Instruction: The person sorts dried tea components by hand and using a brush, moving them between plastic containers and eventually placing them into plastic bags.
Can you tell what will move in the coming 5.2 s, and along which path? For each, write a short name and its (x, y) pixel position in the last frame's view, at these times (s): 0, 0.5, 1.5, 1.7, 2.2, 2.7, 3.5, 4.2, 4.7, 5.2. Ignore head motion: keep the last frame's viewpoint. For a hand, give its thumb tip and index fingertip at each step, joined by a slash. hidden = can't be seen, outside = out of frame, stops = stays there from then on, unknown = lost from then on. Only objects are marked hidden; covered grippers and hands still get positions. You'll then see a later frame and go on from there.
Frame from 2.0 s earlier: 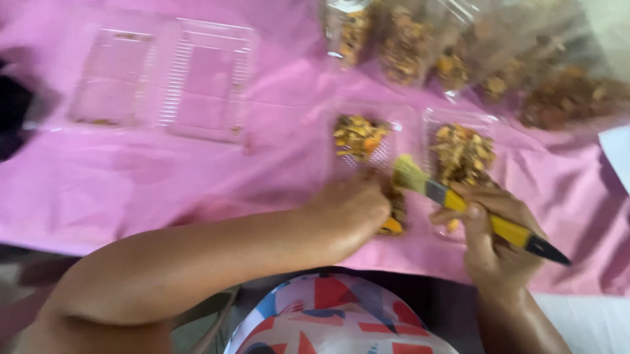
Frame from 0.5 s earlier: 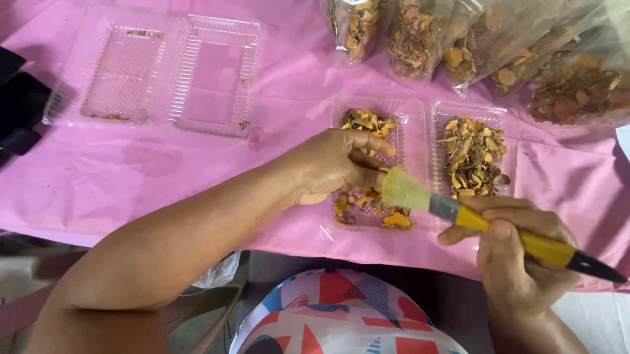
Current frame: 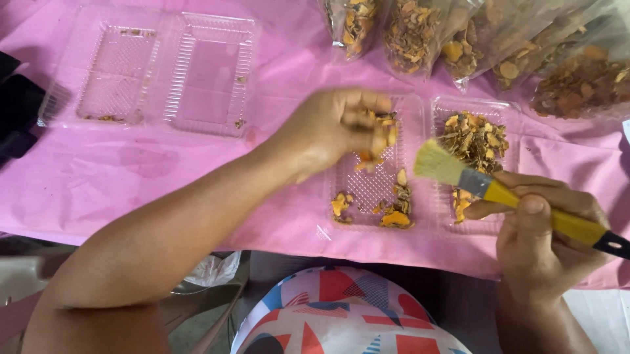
yellow-handled paintbrush: (522, 202) (521, 201) (507, 198) (508, 198) (515, 203) (493, 248) (503, 211) (493, 196) (507, 206) (499, 208)
orange dried root slice: (395, 218) (395, 218) (395, 218) (395, 218) (387, 195) (378, 173) (377, 174) (390, 192) hidden hidden
left hand: (382, 145)/(392, 110) (394, 117)/(382, 133) (373, 205)/(373, 215) (397, 227)/(372, 226) (375, 207)/(373, 210) (382, 186)/(377, 180) (378, 189)/(380, 173) (390, 203)/(392, 190) (370, 111)/(370, 117) (349, 143)/(354, 140)
right hand: (531, 195)/(519, 187) (530, 194)/(514, 187) (515, 189)/(509, 183) (514, 190)/(507, 185) (522, 193)/(516, 192) (489, 240)/(477, 237) (513, 208)/(503, 203) (508, 180)/(496, 189) (512, 199)/(504, 197) (498, 203)/(487, 195)

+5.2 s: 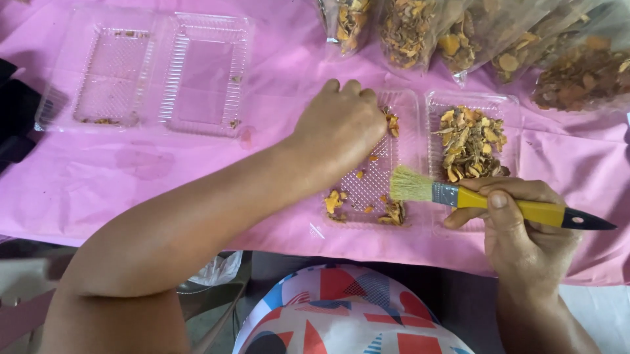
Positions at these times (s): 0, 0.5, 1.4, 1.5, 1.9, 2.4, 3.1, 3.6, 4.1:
yellow-handled paintbrush: (497, 204) (500, 191) (496, 195) (495, 194) (494, 194) (533, 212) (489, 233) (492, 230) (486, 228)
pinch of dried herb pieces: (392, 210) hidden hidden hidden hidden (369, 192) (373, 161) hidden hidden
left hand: (345, 140)/(350, 137) (380, 215)/(384, 216) (355, 222)/(360, 232) (357, 221)/(365, 240) (376, 228)/(364, 219) (366, 196)/(386, 197) (369, 172)/(382, 162) (313, 98)/(334, 110) (342, 140)/(333, 161)
right hand: (495, 198)/(485, 190) (501, 186)/(493, 176) (497, 191)/(492, 183) (496, 191)/(491, 185) (497, 190)/(491, 184) (567, 200)/(540, 207) (489, 228)/(487, 220) (491, 223)/(486, 217) (484, 219)/(481, 216)

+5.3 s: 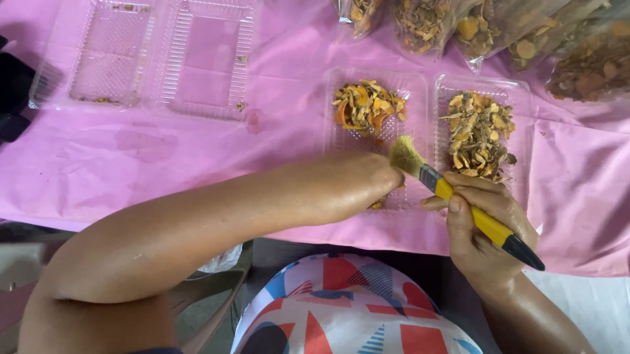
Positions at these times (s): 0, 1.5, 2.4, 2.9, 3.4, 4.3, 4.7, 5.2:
yellow-handled paintbrush: (465, 204) (485, 238) (482, 218) (476, 210) (472, 205) (491, 227) (475, 200) (476, 194)
small yellow dried root piece: hidden (382, 156) (391, 88) hidden hidden hidden hidden hidden
left hand: (385, 196)/(366, 204) (387, 177)/(381, 173) (382, 85)/(369, 90) (362, 183)/(354, 197) (382, 195)/(366, 192) (392, 151)/(403, 148) (396, 92)/(388, 99) (361, 199)/(358, 169)
right hand: (460, 197)/(464, 195) (482, 233)/(461, 235) (483, 212)/(482, 210) (474, 200)/(480, 202) (471, 196)/(469, 191) (487, 225)/(478, 212) (472, 191)/(468, 187) (473, 186)/(476, 182)

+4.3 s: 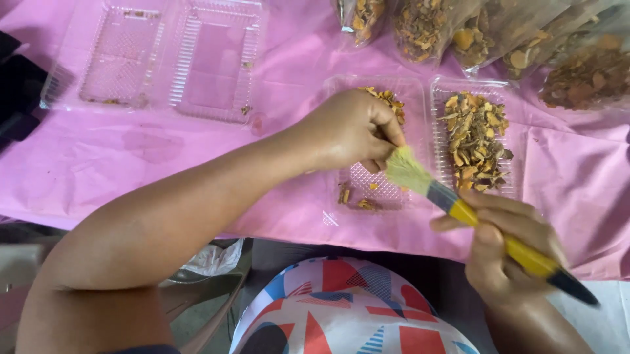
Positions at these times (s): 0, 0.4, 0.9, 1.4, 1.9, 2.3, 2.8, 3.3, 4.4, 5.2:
yellow-handled paintbrush: (487, 228) (471, 201) (468, 194) (463, 194) (460, 191) (462, 192) (489, 192) (515, 185) (519, 248) (551, 191)
clear clamshell container with dried herbs: (429, 147) (429, 147) (429, 147) (429, 147) (429, 147) (429, 147) (429, 147) (429, 147) (418, 190) (398, 196)
left hand: (392, 154)/(402, 152) (396, 99)/(388, 105) (361, 201)/(359, 171) (361, 194)/(354, 200) (375, 199)/(364, 192) (376, 203)/(366, 203) (391, 144)/(400, 135) (354, 70)/(387, 59) (313, 208)/(345, 219) (428, 328)/(420, 321)
right hand: (483, 226)/(475, 213) (468, 193)/(464, 189) (469, 188)/(472, 185) (467, 188)/(471, 183) (465, 189)/(469, 180) (461, 189)/(465, 183) (494, 188)/(452, 194) (514, 177)/(504, 172) (512, 237)/(497, 227) (527, 197)/(516, 171)

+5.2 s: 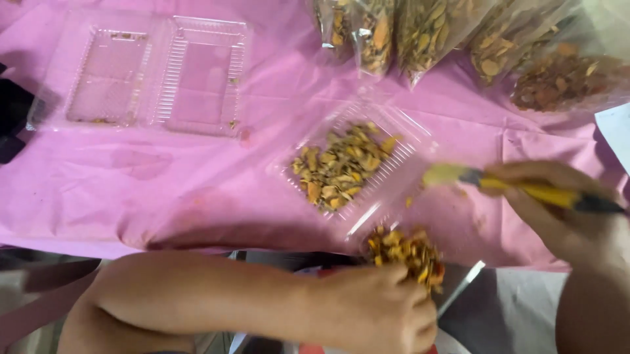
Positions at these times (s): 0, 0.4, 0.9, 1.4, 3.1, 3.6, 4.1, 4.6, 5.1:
yellow-handled paintbrush: (522, 189) (459, 93) (484, 92) (475, 120) (439, 158) stops
clear clamshell container with dried herbs: (386, 202) (357, 145) (355, 142) (353, 142) (359, 137) stops
empty clear zip bag: hidden hidden hidden hidden hidden (451, 224) (447, 194) (468, 203) (518, 200)
left hand: (422, 330)/(414, 324) (434, 236)/(442, 227) (427, 218)/(450, 211) (426, 221)/(446, 211) (472, 275)/(477, 154) (449, 335)/(451, 103) (459, 237)/(514, 135) (436, 287)/(513, 127) (477, 280)/(514, 147)
right hand: (507, 196)/(495, 172) (439, 115)/(433, 97) (467, 107)/(465, 100) (457, 149)/(446, 130) unknown

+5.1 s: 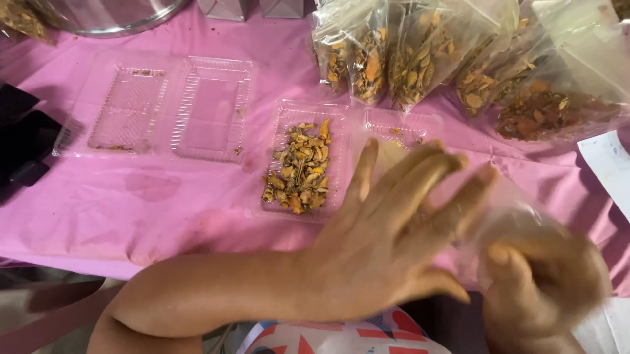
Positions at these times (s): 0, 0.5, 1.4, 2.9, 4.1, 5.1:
empty clear zip bag: (497, 224) (455, 233) (383, 187) (385, 218) (313, 169) (337, 179)
left hand: (462, 301)/(480, 177) (458, 310)/(434, 245) (411, 237)/(405, 254) (375, 215)/(399, 174) (316, 187)/(352, 119) (335, 183)/(371, 140)
right hand: (487, 242)/(493, 249) (448, 283)/(431, 271) (439, 233)/(439, 190) (400, 193)/(402, 193) (434, 214)/(439, 185) (414, 214)/(405, 190)

